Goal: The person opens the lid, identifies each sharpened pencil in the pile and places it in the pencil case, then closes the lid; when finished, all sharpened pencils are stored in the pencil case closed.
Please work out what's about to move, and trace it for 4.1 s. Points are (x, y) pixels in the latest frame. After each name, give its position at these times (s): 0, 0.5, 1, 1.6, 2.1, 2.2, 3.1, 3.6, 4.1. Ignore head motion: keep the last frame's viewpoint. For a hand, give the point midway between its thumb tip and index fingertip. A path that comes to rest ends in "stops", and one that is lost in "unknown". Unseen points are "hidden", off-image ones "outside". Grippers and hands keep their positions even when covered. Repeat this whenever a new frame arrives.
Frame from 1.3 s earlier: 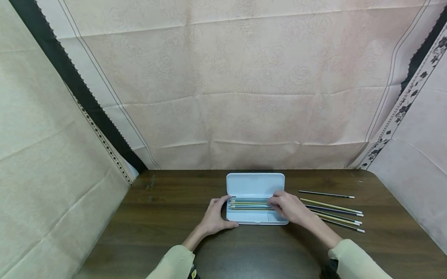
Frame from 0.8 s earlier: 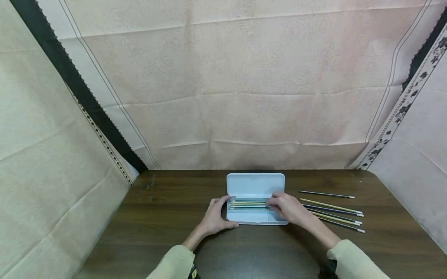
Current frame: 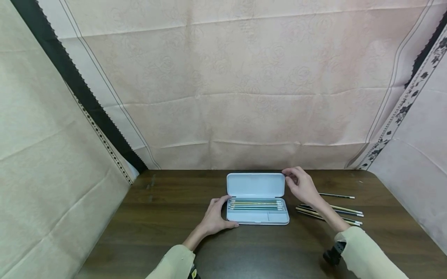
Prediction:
light blue pencil case with hinged lid: (256, 185) (256, 186) (256, 188) (256, 192) (255, 195) (256, 196) (257, 203) (257, 207) (257, 210)
left hand: (234, 210) (234, 210) (231, 212) (231, 212) (226, 199) (224, 196) (234, 206) (237, 215) (236, 218)
right hand: (284, 176) (280, 175) (280, 178) (280, 187) (280, 192) (280, 192) (279, 205) (278, 213) (278, 214)

